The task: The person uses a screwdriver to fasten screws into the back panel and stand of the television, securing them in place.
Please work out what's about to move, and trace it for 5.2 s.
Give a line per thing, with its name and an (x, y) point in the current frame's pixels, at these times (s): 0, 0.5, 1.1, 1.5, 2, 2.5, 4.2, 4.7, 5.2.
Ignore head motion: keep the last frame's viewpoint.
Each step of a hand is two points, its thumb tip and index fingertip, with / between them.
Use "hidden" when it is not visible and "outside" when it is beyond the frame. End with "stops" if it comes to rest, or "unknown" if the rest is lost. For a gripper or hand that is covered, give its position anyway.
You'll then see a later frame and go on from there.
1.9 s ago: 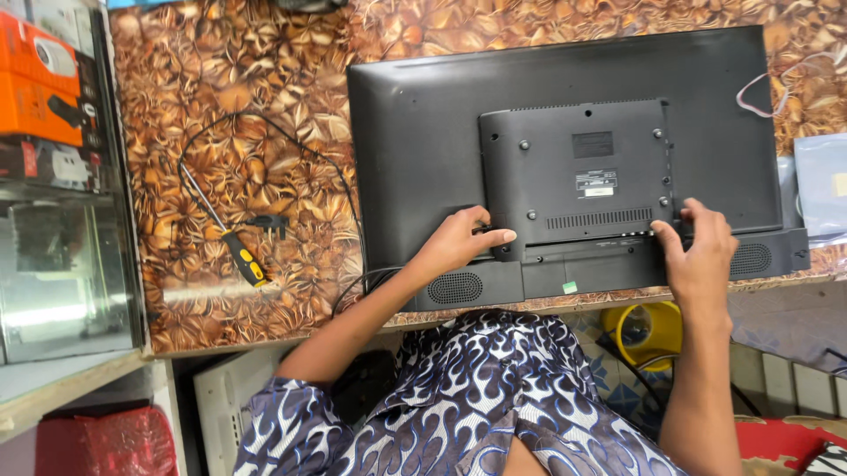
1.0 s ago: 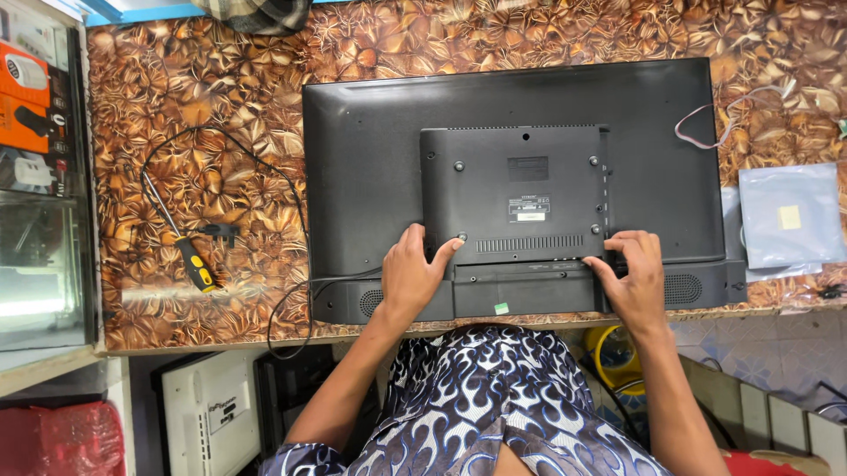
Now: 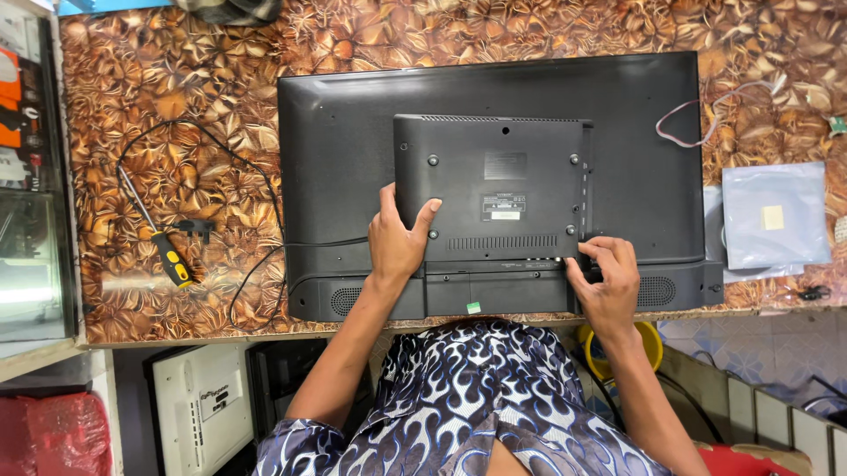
black plastic TV back cover: (492, 188) (494, 188) (498, 191) (494, 190) (495, 190) (495, 190) (529, 140) (539, 142) (539, 142)
left hand: (438, 202)/(404, 187) (439, 197)/(399, 189) (525, 263)/(538, 228) (555, 305)/(548, 285) (528, 315)/(540, 267) (523, 316)/(540, 280) (409, 183)/(398, 144) (417, 178)/(411, 138) (419, 173)/(415, 138)
right hand: (571, 255)/(580, 247) (574, 253)/(583, 244) (573, 272)/(585, 245) (572, 257)/(582, 249) (575, 256)/(583, 247) (578, 257)/(585, 248) (678, 103)/(703, 146) unknown

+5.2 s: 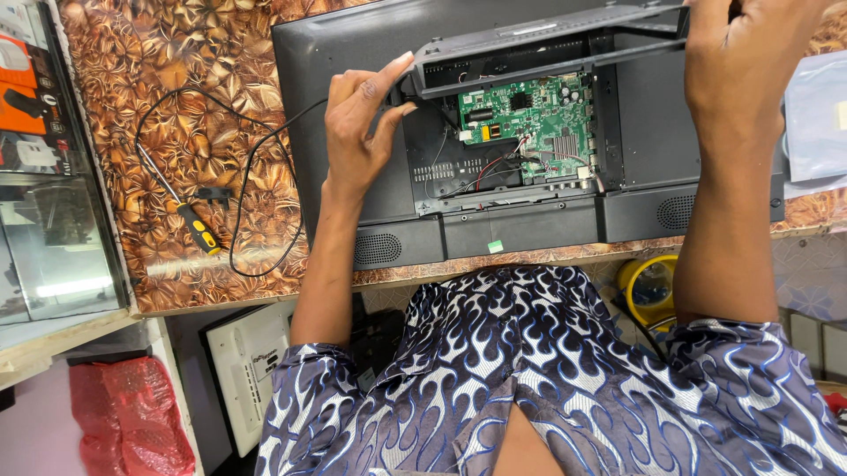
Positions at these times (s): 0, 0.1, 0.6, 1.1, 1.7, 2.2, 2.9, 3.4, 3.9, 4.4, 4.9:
black plastic TV back cover: (545, 46) (544, 46) (546, 44) (549, 44) (526, 74) (515, 102) (502, 109) stops
left hand: (414, 101)/(403, 59) (415, 97)/(405, 57) (411, 102)/(407, 65) (405, 93)/(406, 63) (405, 142)/(404, 132) (421, 168)/(417, 164) (402, 175)/(404, 163) (432, 187)/(409, 153) (441, 199)/(418, 162) (445, 195)/(431, 169) (556, 231)/(588, 206)
right hand: outside/(746, 20) outside/(705, 30) outside/(693, 21) outside/(696, 19) (710, 46)/(680, 88) (699, 118)/(673, 139) (625, 128)/(648, 103) (603, 140)/(631, 109) (596, 150)/(622, 118) (597, 153)/(611, 124) (599, 159)/(615, 153)

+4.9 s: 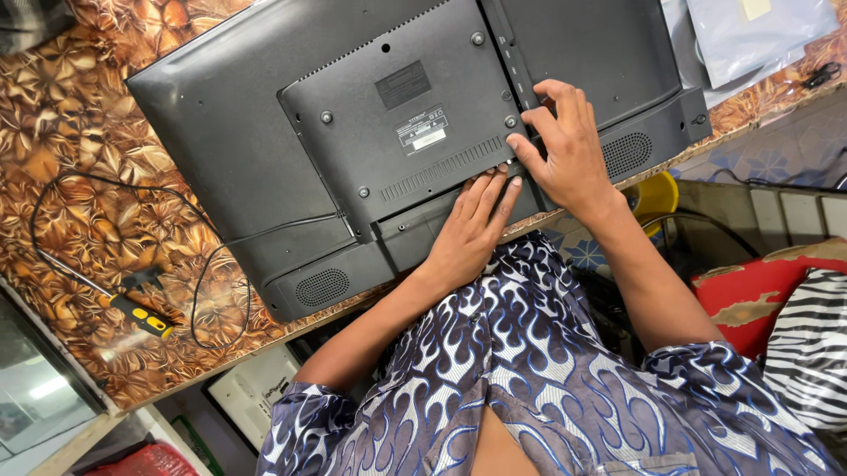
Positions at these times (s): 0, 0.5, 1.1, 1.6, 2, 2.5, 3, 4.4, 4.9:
left hand: (495, 215)/(517, 183) (501, 219)/(511, 193) (510, 223)/(502, 200) (483, 236)/(476, 187) (493, 237)/(477, 185) (482, 237)/(468, 202) (432, 241)/(436, 220) (377, 163)/(312, 129) (374, 163)/(311, 131)
right hand: (512, 135)/(527, 122) (519, 139)/(536, 141) (520, 161)/(531, 139) (520, 173)/(518, 175) (518, 171)/(516, 177) (516, 174)/(514, 167) (500, 165)/(495, 150) (451, 119)/(467, 51) (451, 122)/(468, 53)

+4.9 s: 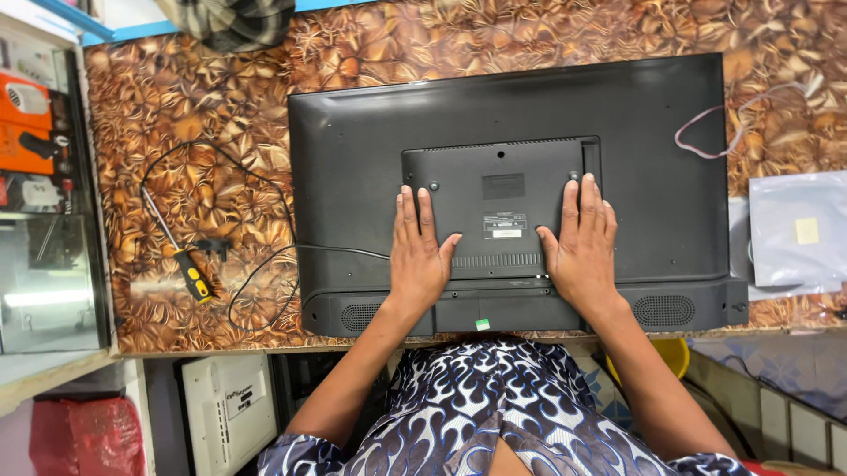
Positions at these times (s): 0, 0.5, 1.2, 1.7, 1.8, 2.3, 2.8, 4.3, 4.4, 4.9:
yellow and black screwdriver: (179, 253) (179, 253) (179, 253) (179, 253) (179, 253) (179, 253) (184, 257) (448, 290) (444, 290) (440, 286)
black power plug with cord: (213, 246) (213, 246) (213, 246) (213, 246) (213, 246) (213, 246) (213, 246) (200, 258) (209, 255) (219, 243)
left hand: (461, 235)/(424, 192) (457, 240)/(418, 196) (436, 278)/(410, 226) (439, 278)/(413, 230) (433, 274)/(415, 239) (230, 278)/(218, 269) (200, 278)/(191, 284) (192, 267)/(195, 256) (176, 271)/(179, 261) (136, 267)/(112, 265)
right hand: (536, 229)/(570, 185) (537, 229)/(567, 183) (528, 235)/(556, 185) (530, 233)/(554, 187) (529, 233)/(555, 187) (462, 283)/(479, 290) (383, 304)/(384, 297) (385, 296)/(393, 282) (382, 296)/(389, 284) (382, 296)/(385, 283)

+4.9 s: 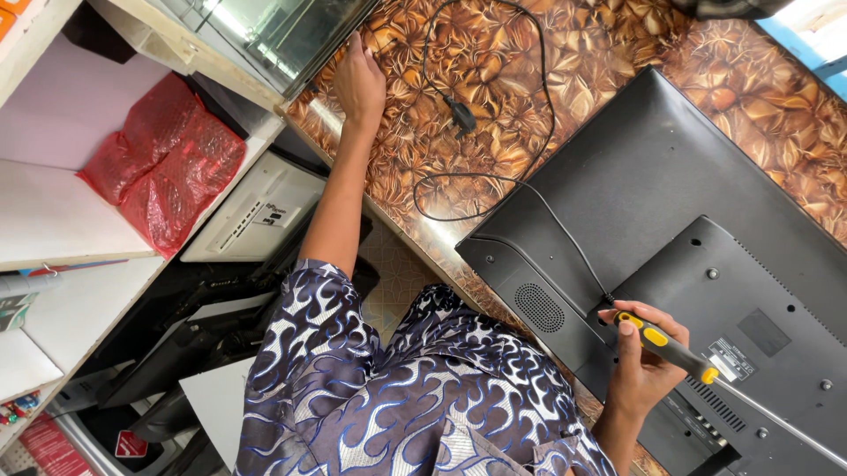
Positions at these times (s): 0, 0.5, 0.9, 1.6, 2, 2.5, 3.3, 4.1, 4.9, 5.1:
yellow and black screwdriver: (711, 376) (712, 379) (703, 373) (698, 387) (687, 385) (687, 383) (694, 405) (707, 402) (699, 392) (694, 391)
small screw: hidden hidden hidden hidden hidden hidden (640, 176) (678, 215) (636, 241) (631, 246)
left hand: (368, 53)/(354, 32) (366, 37)/(367, 25) (358, 41)/(371, 27) (378, 14)/(373, 10) (365, 34)/(361, 28) (374, 53)/(365, 36) (635, 182)/(642, 172) (672, 217)/(674, 212) (637, 244)/(643, 241) (629, 247)/(636, 244)
right hand: (629, 321)/(640, 314) (632, 323)/(646, 316) (627, 319)/(641, 314) (630, 326)/(646, 322) (626, 328)/(639, 323) (630, 330)/(644, 325) (635, 347)/(649, 343) (648, 406)/(685, 383) (703, 444)/(735, 442) (698, 443)/(727, 440)

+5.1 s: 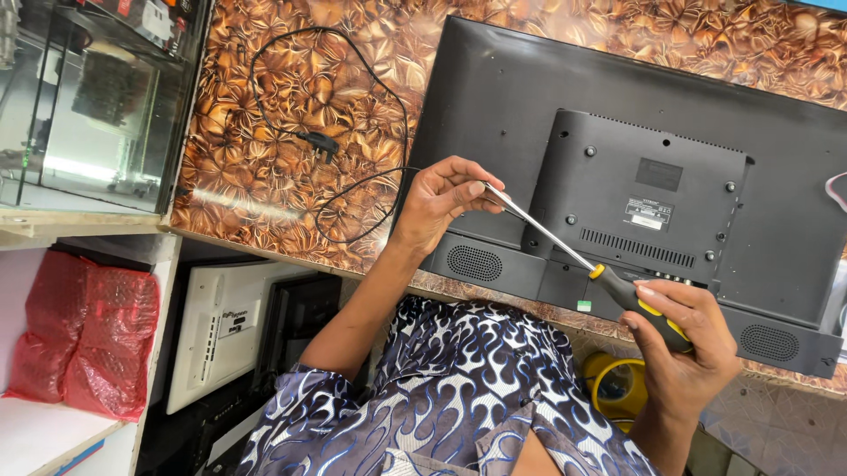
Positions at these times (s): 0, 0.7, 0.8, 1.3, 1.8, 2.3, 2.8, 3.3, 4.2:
yellow and black screwdriver: (597, 271) (587, 245) (572, 241) (422, 242) (406, 245) (399, 247) (380, 263) (394, 265) (396, 263)
small screw: (484, 185) (441, 197) (432, 208) (362, 258) (362, 257) (363, 256) (354, 259) (364, 260) hidden
left hand: (482, 187)/(487, 181) (407, 221)/(403, 189) (392, 232)/(383, 211) (414, 269)/(396, 230) (409, 271)/(395, 230) (407, 271)/(393, 230) (410, 272)/(394, 231) (407, 274)/(392, 232) (401, 274)/(390, 231)
right hand: (624, 310)/(643, 295) (645, 268)/(678, 261) (637, 257)/(668, 244) (448, 232)/(474, 196) (427, 236)/(437, 206) (414, 246)/(418, 219) (398, 290)/(384, 264) (412, 277)/(404, 261) (428, 297)/(380, 300)

